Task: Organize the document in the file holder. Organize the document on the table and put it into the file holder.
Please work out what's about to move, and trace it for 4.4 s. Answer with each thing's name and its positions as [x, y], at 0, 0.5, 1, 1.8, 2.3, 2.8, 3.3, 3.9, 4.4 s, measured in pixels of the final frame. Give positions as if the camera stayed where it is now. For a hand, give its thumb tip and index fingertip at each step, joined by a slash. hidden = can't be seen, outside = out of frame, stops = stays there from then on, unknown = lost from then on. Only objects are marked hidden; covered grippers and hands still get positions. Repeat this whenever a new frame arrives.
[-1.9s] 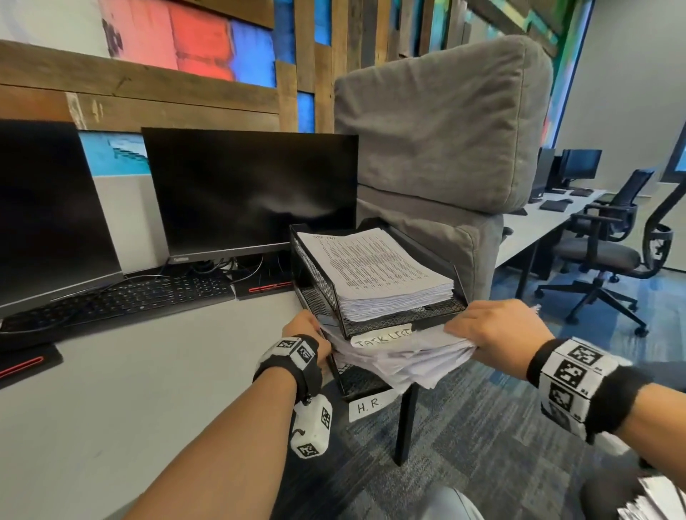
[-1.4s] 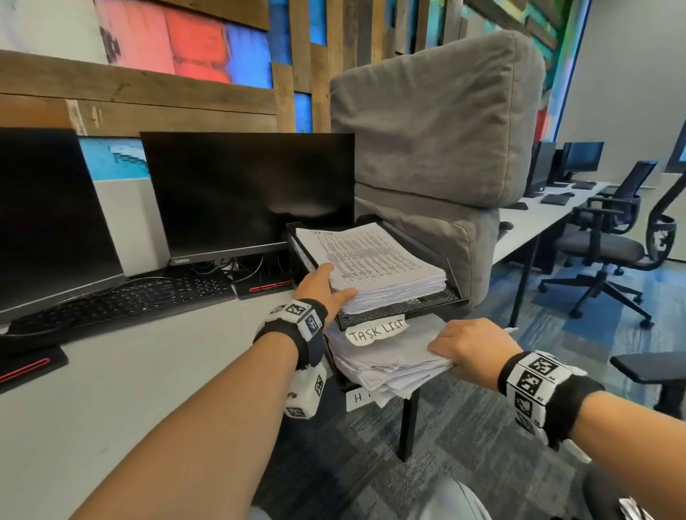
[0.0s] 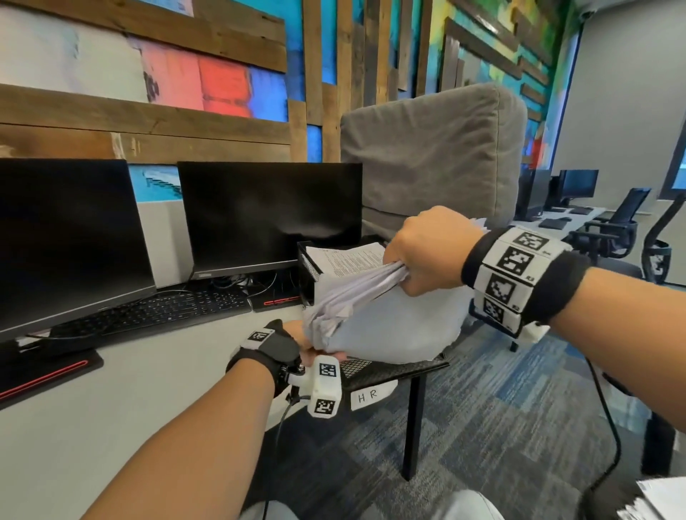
stack of white papers marked H.R: [388, 306] [281, 302] [174, 295] [152, 380] [169, 398] [173, 390] [143, 325] [147, 311] [149, 308]
right hand: [401, 272]/[415, 267] [285, 266]/[275, 251] [182, 273]/[184, 264] [190, 397]/[173, 383] [206, 370]/[229, 355] [209, 379]/[225, 354] [186, 308]/[194, 296] [185, 280]/[193, 260] [185, 268]/[188, 241]

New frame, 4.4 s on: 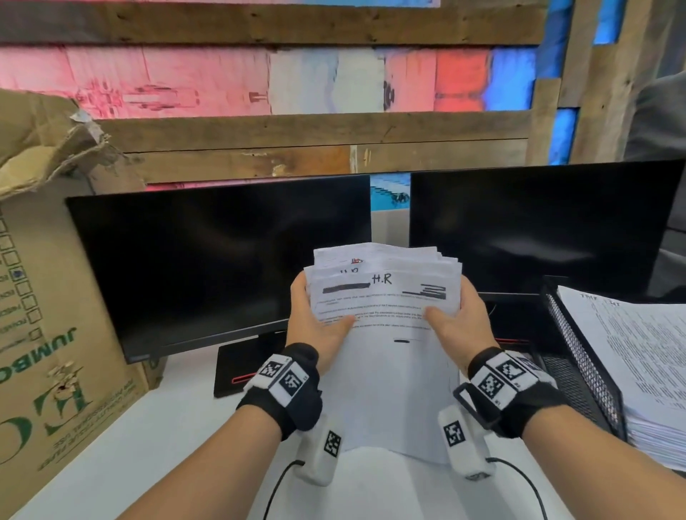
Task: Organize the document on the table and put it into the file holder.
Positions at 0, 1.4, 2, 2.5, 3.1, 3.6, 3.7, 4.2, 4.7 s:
stack of white papers marked H.R: [386, 348] [392, 342] [388, 342] [388, 355] [386, 358] [386, 358] [386, 359] [388, 357] [392, 361]
left hand: [353, 313]/[320, 267] [359, 284]/[330, 252] [354, 286]/[338, 256] [352, 314]/[309, 261] [350, 312]/[316, 263] [412, 297]/[412, 256] [418, 286]/[423, 258] [407, 256]/[409, 265] [436, 281]/[435, 284]
right hand: [425, 307]/[431, 274] [420, 291]/[432, 260] [423, 299]/[428, 258] [444, 318]/[447, 264] [431, 327]/[439, 286] stops

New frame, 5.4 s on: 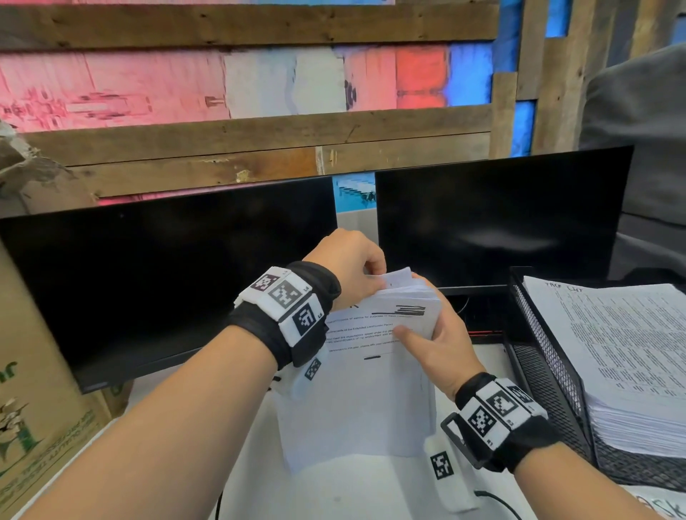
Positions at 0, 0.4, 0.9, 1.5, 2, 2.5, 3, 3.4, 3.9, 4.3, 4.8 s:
left hand: [386, 276]/[383, 278] [379, 281]/[374, 276] [387, 285]/[380, 282] [391, 285]/[388, 281] [387, 280]/[388, 282] [315, 278]/[305, 248] [303, 308]/[294, 290] [322, 329]/[278, 285] [325, 319]/[301, 276] [310, 315]/[287, 281] [301, 308]/[282, 284]
right hand: [396, 329]/[408, 277] [396, 328]/[418, 292] [395, 325]/[408, 310] [392, 324]/[417, 289] [393, 322]/[400, 291] [399, 318]/[401, 295] [404, 305]/[406, 281] [415, 321]/[407, 289] [403, 329]/[422, 260] [408, 314]/[408, 271] [402, 303]/[416, 268]

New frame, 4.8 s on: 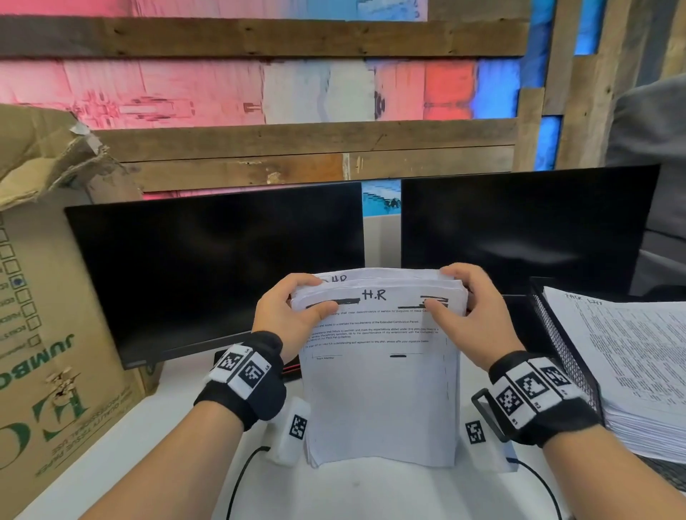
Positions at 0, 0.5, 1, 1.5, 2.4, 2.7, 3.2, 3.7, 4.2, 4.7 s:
stack of white papers marked H.R: [381, 365] [382, 327] [378, 338] [379, 347] [378, 351] [377, 354] [376, 354] [377, 366] [377, 386] [429, 486]
left hand: [332, 301]/[316, 278] [340, 295]/[321, 269] [335, 337]/[326, 323] [338, 384]/[327, 363] [346, 348]/[324, 327] [331, 362]/[321, 342] [326, 377]/[315, 354] [318, 392]/[309, 370] [317, 400]/[301, 378] [362, 485]/[354, 464]
right hand: [427, 302]/[442, 270] [412, 307]/[421, 282] [413, 359]/[421, 329] [414, 397]/[418, 365] [420, 379]/[424, 338] [423, 385]/[427, 352] [430, 399]/[429, 379] [444, 419]/[436, 396] [447, 423]/[446, 398] outside/[530, 498]

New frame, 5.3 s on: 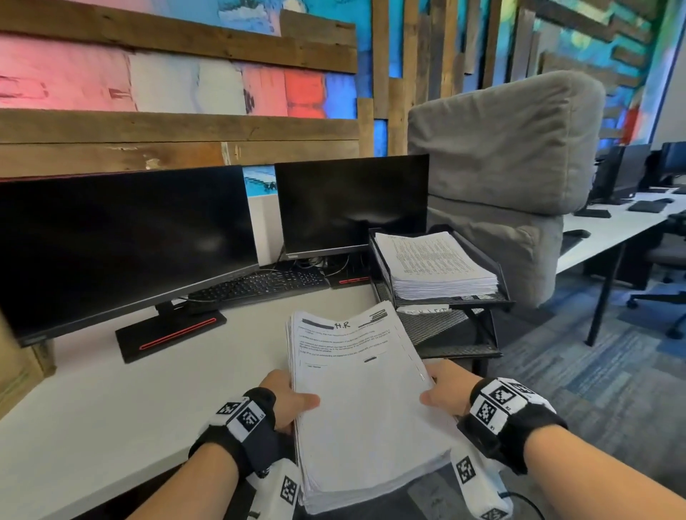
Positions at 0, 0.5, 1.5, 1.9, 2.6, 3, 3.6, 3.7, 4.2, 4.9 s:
stack of white papers marked H.R: [362, 395] [422, 415] [469, 358] [461, 348] [450, 338] [447, 339] [442, 334] [441, 333] [440, 328] [442, 319]
left hand: [320, 397]/[315, 391] [384, 414]/[371, 398] [435, 348]/[412, 350] [428, 329]/[415, 329] [395, 330]/[402, 329] [417, 380]/[406, 346] [408, 348]/[394, 328] [405, 345]/[394, 329] [397, 336]/[397, 332] [414, 319]/[406, 306]
right hand: [426, 396]/[413, 386] [495, 422]/[492, 412] [524, 350]/[514, 350] [504, 358]/[507, 349] [482, 364]/[497, 325] [498, 372]/[482, 341] [484, 347]/[476, 326] [481, 344]/[474, 325] [483, 338]/[481, 321] [443, 307]/[459, 301]

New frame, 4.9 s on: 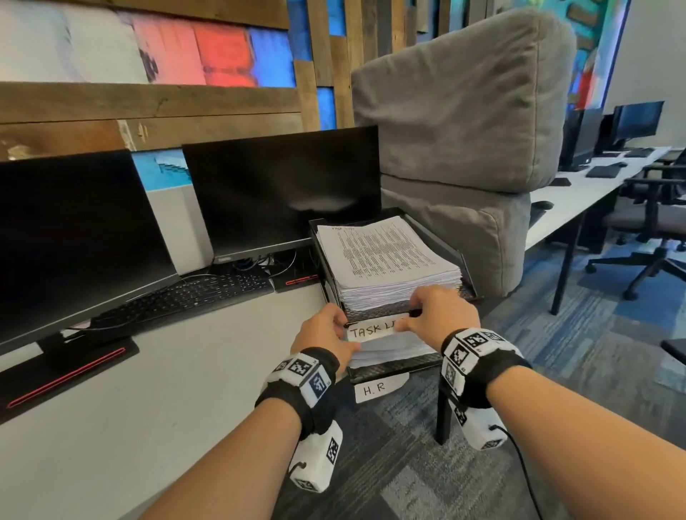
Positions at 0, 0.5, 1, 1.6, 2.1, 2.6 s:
left hand: [359, 339]/[347, 324] [363, 326]/[353, 322] [354, 312]/[362, 314] [291, 275]/[299, 285] outside outside
right hand: [394, 320]/[413, 310] [402, 319]/[405, 307] [412, 308]/[412, 304] [401, 255]/[396, 248] outside outside

